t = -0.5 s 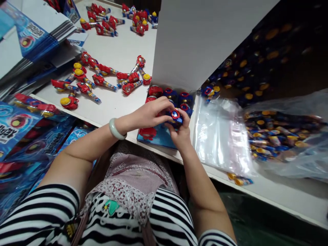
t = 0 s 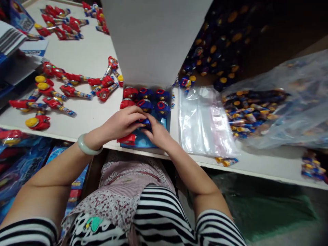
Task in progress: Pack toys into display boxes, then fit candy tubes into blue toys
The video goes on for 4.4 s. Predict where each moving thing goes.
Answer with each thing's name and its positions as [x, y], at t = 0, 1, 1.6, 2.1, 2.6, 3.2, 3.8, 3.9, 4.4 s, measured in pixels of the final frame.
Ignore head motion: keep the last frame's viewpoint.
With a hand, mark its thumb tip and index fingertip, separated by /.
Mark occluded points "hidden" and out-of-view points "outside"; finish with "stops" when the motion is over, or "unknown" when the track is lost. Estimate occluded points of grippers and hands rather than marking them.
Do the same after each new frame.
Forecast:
blue spinning top toy: hidden [168, 136] [145, 137] [145, 138] [145, 138] [145, 138] [147, 139] [148, 142] [145, 140]
red spinning top toy: [106, 92] [106, 92] [102, 91] [92, 82] [183, 117] [162, 125] stops
red spinning top toy: [107, 81] [107, 81] [107, 81] [108, 84] [109, 86] [103, 89] [174, 139] [167, 143] [165, 141]
left hand: [143, 124]/[149, 120] [144, 122]/[150, 118] [104, 96]/[99, 87] [92, 86]/[89, 67] [109, 96]/[106, 91] [116, 113]/[115, 106] [148, 140]/[152, 134] [150, 141]/[153, 137] [80, 30]/[92, 31]
right hand: [144, 130]/[143, 116] [170, 138]/[181, 122] [151, 143]/[148, 128] [94, 93]/[68, 53] [174, 121]/[187, 105] [161, 129]/[165, 112] [170, 146]/[174, 133] [166, 147]/[166, 136] [205, 76]/[193, 66]

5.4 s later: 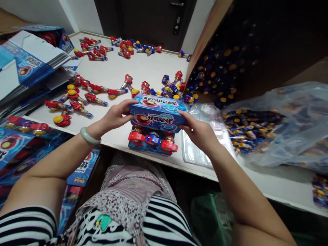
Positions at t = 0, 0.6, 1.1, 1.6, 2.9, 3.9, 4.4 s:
blue display box of toys: [155, 124] [156, 121] [157, 122] [130, 115] [153, 130] stops
clear plastic bag: [208, 133] [208, 133] [208, 133] [208, 133] [208, 135] [306, 158] [285, 156]
left hand: [136, 118]/[138, 103] [135, 127]/[139, 119] [136, 90]/[139, 92] unknown
right hand: [182, 127]/[178, 111] [178, 137]/[170, 126] [171, 158]/[170, 152] [162, 127]/[162, 123] [192, 135]/[195, 135] unknown

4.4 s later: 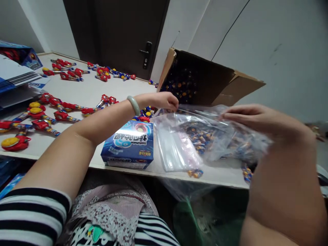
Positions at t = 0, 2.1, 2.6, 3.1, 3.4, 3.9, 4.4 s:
clear plastic bag: [205, 143] hidden [139, 111] [139, 110] stops

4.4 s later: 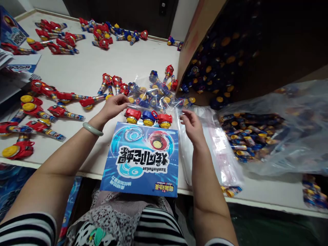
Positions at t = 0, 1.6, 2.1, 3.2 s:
clear plastic bag: [154, 99] [148, 133] [142, 148] [143, 164]
left hand: [129, 105]/[129, 104] [117, 145]/[116, 145] [101, 174]/[104, 176] [100, 192]/[102, 189]
right hand: [181, 118]/[181, 113] [171, 159]/[169, 155] [174, 182]/[168, 182] [175, 199]/[170, 197]

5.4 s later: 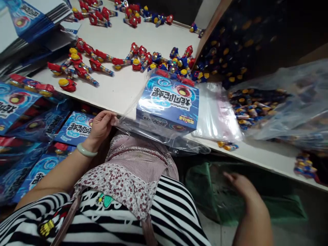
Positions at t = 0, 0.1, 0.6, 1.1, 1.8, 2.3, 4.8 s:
clear plastic bag: [165, 115] [165, 115] [164, 118] [165, 115] [167, 113] [169, 109] [170, 103]
left hand: [112, 114]/[114, 115] [113, 114]/[115, 114] [104, 123]/[119, 133] [112, 120]/[115, 120] [121, 122]/[124, 111] [123, 118]/[123, 118] [139, 115]/[140, 117]

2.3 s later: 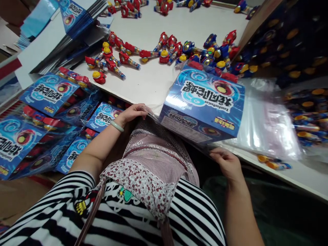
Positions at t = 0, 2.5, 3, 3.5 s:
blue display box of toys: [204, 104] [204, 104] [197, 89] [46, 136]
clear plastic bag: [201, 109] [203, 101] [199, 93] [61, 132]
left hand: [148, 114]/[147, 114] [164, 113]/[164, 114] [184, 77]/[187, 76] outside/[15, 138]
right hand: [209, 153]/[212, 153] [221, 142]/[211, 136] unknown

